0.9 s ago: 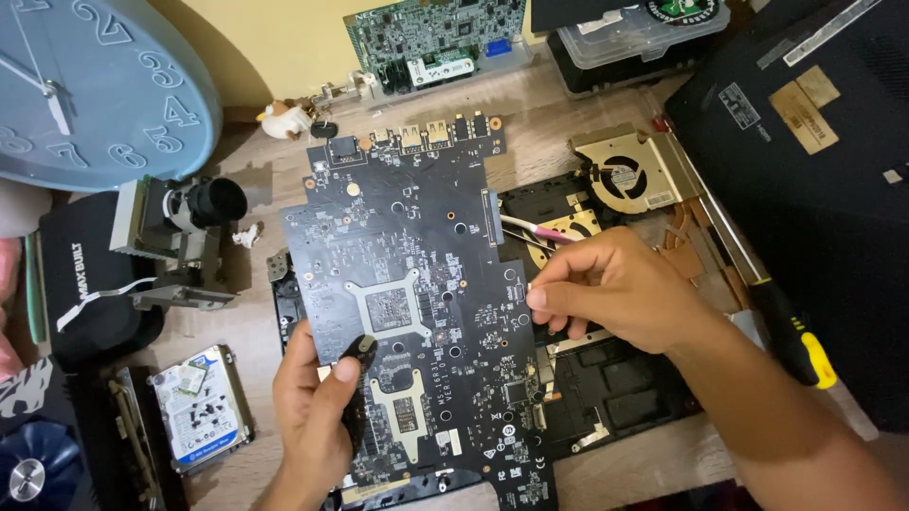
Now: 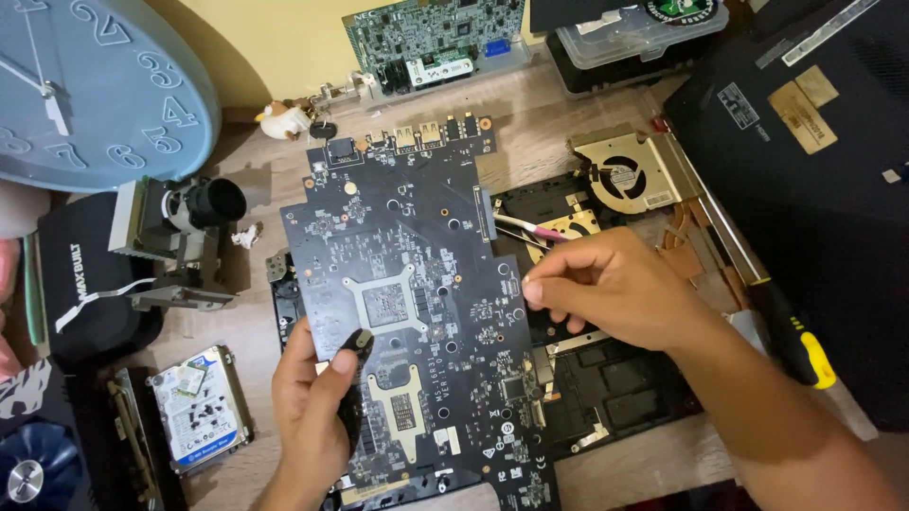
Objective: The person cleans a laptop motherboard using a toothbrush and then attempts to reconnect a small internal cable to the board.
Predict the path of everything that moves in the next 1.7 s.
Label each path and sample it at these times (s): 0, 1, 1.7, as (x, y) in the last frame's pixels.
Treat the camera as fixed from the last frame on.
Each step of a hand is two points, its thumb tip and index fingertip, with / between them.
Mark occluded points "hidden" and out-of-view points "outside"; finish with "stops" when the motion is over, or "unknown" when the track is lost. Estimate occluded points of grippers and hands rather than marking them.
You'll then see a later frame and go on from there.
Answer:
black laptop motherboard: (409, 315) (459, 335) (467, 336)
left hand: (348, 354)/(351, 304) (425, 375)/(431, 377) (433, 375)/(441, 379)
right hand: (527, 292)/(522, 298) (427, 364)/(445, 369) (429, 371)/(431, 372)

